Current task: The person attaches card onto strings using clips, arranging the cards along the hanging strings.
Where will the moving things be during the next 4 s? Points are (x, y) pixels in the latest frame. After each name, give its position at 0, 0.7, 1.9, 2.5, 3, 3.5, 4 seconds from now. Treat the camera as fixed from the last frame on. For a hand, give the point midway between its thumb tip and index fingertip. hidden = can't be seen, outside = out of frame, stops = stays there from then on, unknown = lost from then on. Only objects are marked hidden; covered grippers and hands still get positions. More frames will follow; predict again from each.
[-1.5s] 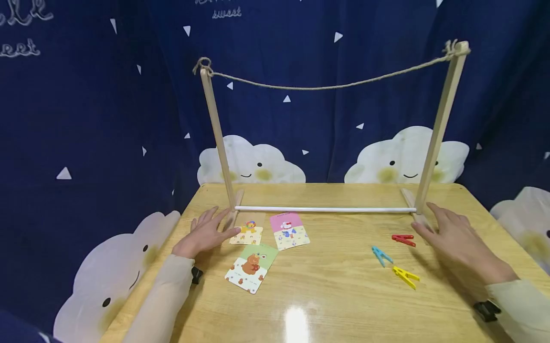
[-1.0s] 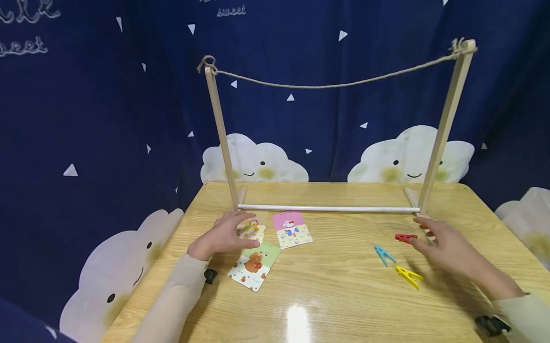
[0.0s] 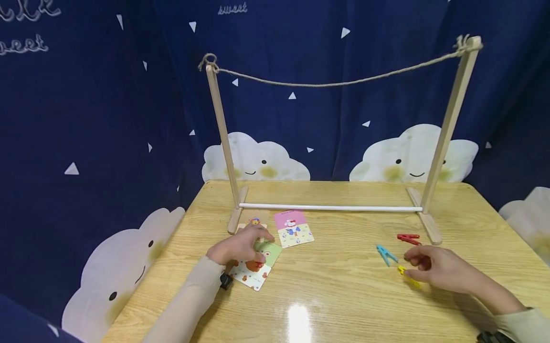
green card with bear picture: (256, 266) (260, 269) (262, 273) (260, 272) (260, 267) (269, 263) (272, 258)
yellow clothespin: (408, 274) (410, 274) (411, 275) (412, 271) (408, 265) (405, 253) (401, 243)
left hand: (273, 250) (276, 254) (276, 257) (274, 254) (270, 244) (270, 239) (268, 236)
right hand: (406, 267) (410, 279) (414, 280) (415, 277) (411, 270) (407, 257) (403, 247)

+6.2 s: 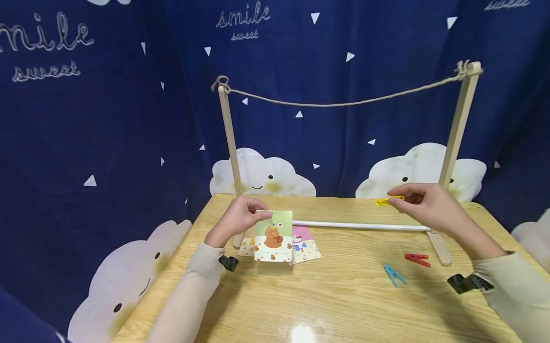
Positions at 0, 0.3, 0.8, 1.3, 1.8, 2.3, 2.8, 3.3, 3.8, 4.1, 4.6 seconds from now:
green card with bear picture: (273, 236) (275, 230) (277, 219) (278, 203) (278, 192) (278, 182) (278, 173) (281, 165) (279, 160) (279, 158) (276, 150)
yellow clothespin: (388, 201) (388, 192) (378, 172) (368, 153) (360, 127) (347, 106) (334, 96) (319, 90) (307, 92) (298, 92) (289, 97)
left hand: (273, 215) (275, 209) (277, 199) (278, 183) (278, 172) (278, 160) (278, 152) (280, 145) (279, 139) (278, 136) (275, 128)
right hand: (391, 200) (391, 191) (383, 173) (374, 152) (365, 123) (350, 97) (339, 88) (323, 82) (311, 83) (303, 81) (294, 86)

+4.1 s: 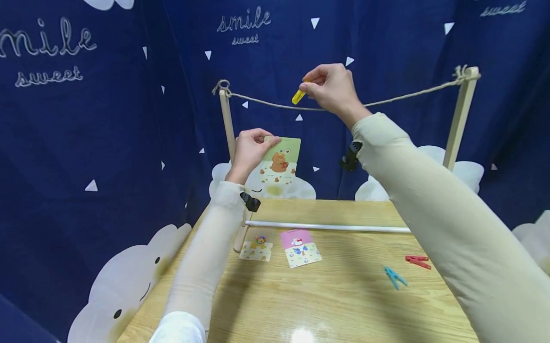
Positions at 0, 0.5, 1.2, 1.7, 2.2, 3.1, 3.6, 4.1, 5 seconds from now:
green card with bear picture: (280, 161) (277, 153) (276, 146) (277, 144) (278, 143) (278, 145) (284, 149) stops
yellow clothespin: (299, 95) (290, 100) (284, 109) (282, 114) (283, 116) stops
left hand: (279, 139) (276, 131) (272, 121) (274, 118) (275, 117) (274, 121) (274, 124) (270, 136) (275, 168)
right hand: (304, 85) (294, 90) (287, 99) (285, 103) (284, 105) (285, 103) (291, 99) (304, 108) (334, 155)

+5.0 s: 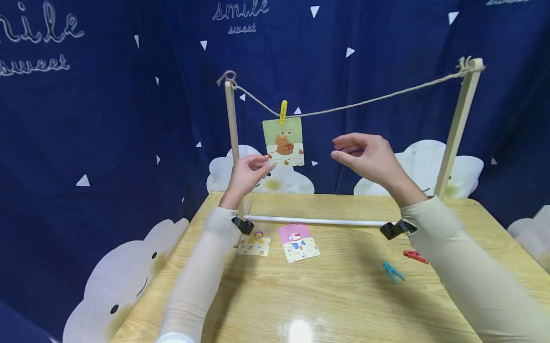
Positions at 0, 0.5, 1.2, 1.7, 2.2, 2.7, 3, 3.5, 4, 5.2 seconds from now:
left hand: (274, 163) (281, 188) (290, 217) (289, 229) (290, 232) (291, 234) (290, 235) stops
right hand: (334, 150) (354, 182) (378, 228) (383, 246) (385, 259) (391, 270) (392, 275) stops

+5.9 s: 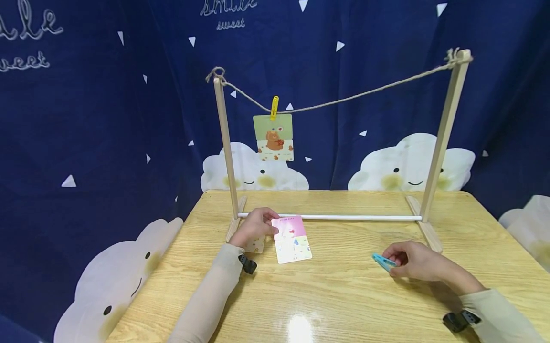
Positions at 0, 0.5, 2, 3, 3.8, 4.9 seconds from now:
pink Hello Kitty card: (291, 240) (291, 237) (292, 231) (293, 229) stops
blue clothespin: (383, 261) (383, 261) (380, 253) (378, 243) (374, 233) (367, 217)
left hand: (282, 224) (282, 221) (284, 214) (285, 214) (284, 211) (285, 208)
right hand: (387, 268) (387, 267) (384, 257) (383, 246) (379, 235) (374, 220)

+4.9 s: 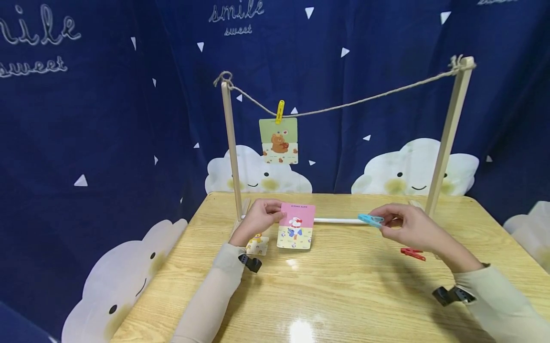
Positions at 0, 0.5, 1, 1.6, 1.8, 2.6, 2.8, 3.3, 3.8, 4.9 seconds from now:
pink Hello Kitty card: (297, 227) (295, 223) (297, 218) (300, 210) (302, 207) (309, 195) (311, 192) (314, 185) (317, 178) (321, 165)
blue clothespin: (370, 220) (370, 212) (369, 203) (367, 194) (367, 190) (366, 175) (366, 171) (364, 160) (362, 144) (355, 121)
left hand: (289, 210) (289, 207) (291, 201) (294, 193) (295, 190) (302, 179) (303, 175) (305, 167) (306, 161) (309, 149)
right hand: (378, 223) (377, 215) (375, 206) (373, 195) (373, 192) (373, 176) (372, 172) (374, 161) (373, 144) (361, 113)

